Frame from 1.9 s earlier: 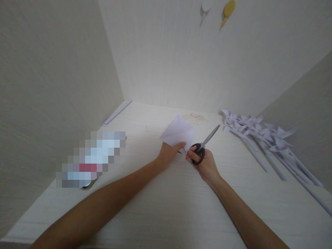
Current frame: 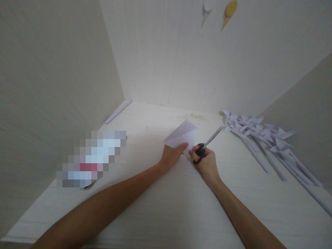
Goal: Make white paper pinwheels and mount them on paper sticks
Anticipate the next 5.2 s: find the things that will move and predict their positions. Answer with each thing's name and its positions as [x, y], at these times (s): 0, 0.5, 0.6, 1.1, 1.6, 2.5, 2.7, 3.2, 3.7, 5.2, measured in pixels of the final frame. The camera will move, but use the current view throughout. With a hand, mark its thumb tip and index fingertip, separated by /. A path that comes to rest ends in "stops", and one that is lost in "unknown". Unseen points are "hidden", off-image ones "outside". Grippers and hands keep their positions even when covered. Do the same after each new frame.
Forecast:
white square pinwheel paper: [183, 136] [164, 126] [163, 125] [164, 126] [164, 126] [163, 126] [164, 125] [168, 122] stops
black-handled scissors: [204, 146] [193, 149] [193, 150] [191, 152] [191, 152] [190, 152] [194, 154] [193, 159] stops
left hand: [188, 143]/[186, 141] [173, 132]/[167, 128] [172, 131]/[164, 127] [173, 132]/[166, 127] [172, 132]/[165, 127] [172, 131]/[165, 127] [172, 130]/[165, 126] [177, 129]/[173, 124] stops
right hand: [189, 152]/[191, 151] [193, 154]/[198, 155] [194, 155]/[200, 157] [192, 156]/[200, 158] [192, 156]/[201, 158] [192, 156]/[199, 159] [187, 157]/[195, 166] [197, 157]/[200, 176] stops

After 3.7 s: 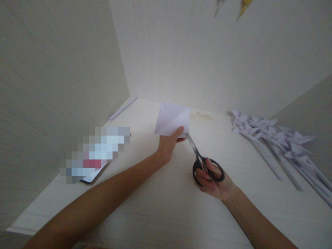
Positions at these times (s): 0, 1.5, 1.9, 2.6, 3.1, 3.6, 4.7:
white square pinwheel paper: [173, 120] [173, 120] [172, 119] [172, 119] [172, 119] [173, 120] [187, 129]
black-handled scissors: [200, 159] [200, 160] [199, 161] [199, 160] [200, 160] [200, 160] [212, 135]
left hand: [183, 127]/[178, 121] [183, 127]/[177, 121] [182, 126]/[177, 122] [182, 127]/[178, 121] [182, 127]/[177, 121] [183, 128]/[178, 122] [189, 141]/[192, 135]
right hand: [204, 158]/[208, 179] [204, 160]/[208, 180] [202, 160]/[206, 179] [203, 160]/[206, 180] [203, 159]/[206, 179] [203, 158]/[206, 178] [205, 139]/[207, 145]

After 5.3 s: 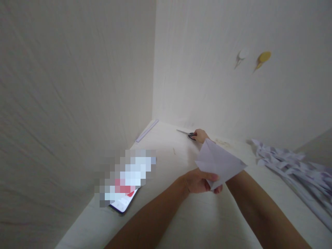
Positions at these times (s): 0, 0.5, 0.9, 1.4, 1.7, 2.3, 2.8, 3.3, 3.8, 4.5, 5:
white square pinwheel paper: [218, 163] [210, 154] [208, 155] [231, 167] [225, 174] [225, 174] [223, 175] [218, 172] [223, 175] stops
left hand: [217, 178]/[223, 181] [216, 166]/[216, 163] [218, 164]/[213, 155] [229, 174]/[227, 172] [224, 173]/[221, 175] [224, 175]/[220, 174] [222, 174]/[218, 172] [218, 172]/[213, 171] [222, 178]/[216, 181] stops
right hand: [192, 137]/[193, 137] [192, 136]/[192, 136] [225, 156]/[213, 158] [241, 172]/[232, 174] [239, 176]/[233, 182] [238, 178]/[232, 187] [236, 178]/[230, 184] [237, 191]/[233, 187] [232, 181]/[230, 184] [228, 179]/[227, 182] [228, 179]/[227, 182]

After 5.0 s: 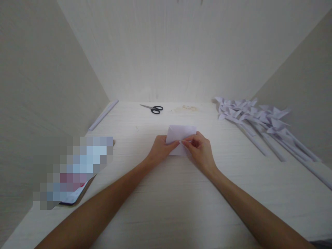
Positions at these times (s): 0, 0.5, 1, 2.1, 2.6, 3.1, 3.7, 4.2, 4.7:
right hand: [183, 141]/[184, 143] [184, 141]/[184, 144] [184, 140]/[185, 141] [183, 141]/[183, 142] [185, 140]/[188, 132] [185, 142]/[195, 125] [186, 141]/[196, 125] [184, 141]/[185, 143] [184, 140]/[186, 143]

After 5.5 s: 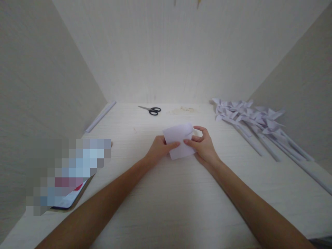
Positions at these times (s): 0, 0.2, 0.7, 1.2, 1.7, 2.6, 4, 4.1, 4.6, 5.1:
white square pinwheel paper: [180, 141] [183, 146] [182, 150] [180, 146] [175, 138] [178, 140] [172, 136] stops
left hand: [180, 143]/[179, 141] [180, 143]/[181, 145] [182, 151]/[180, 151] [179, 145]/[178, 146] [175, 138]/[175, 137] [180, 141]/[177, 144] [172, 136]/[170, 136] [170, 135]/[169, 135] [173, 136]/[172, 137] [172, 135]/[171, 137]
right hand: [186, 140]/[195, 128] [188, 146]/[192, 130] [185, 150]/[188, 132] [187, 141]/[192, 126] [186, 148]/[186, 145] [181, 142]/[181, 143] [194, 133]/[191, 134] [194, 133]/[195, 133] [187, 143]/[182, 141] [187, 145]/[183, 142]

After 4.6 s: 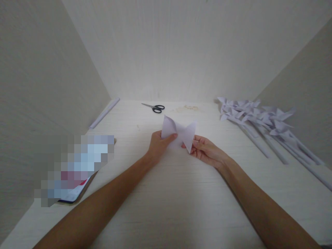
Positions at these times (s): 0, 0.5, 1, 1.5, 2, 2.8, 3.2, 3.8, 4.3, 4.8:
right hand: [192, 142]/[186, 140] [191, 143]/[187, 141] [195, 144]/[200, 138] [190, 149]/[187, 148] [189, 145]/[188, 143] [185, 138]/[186, 140] stops

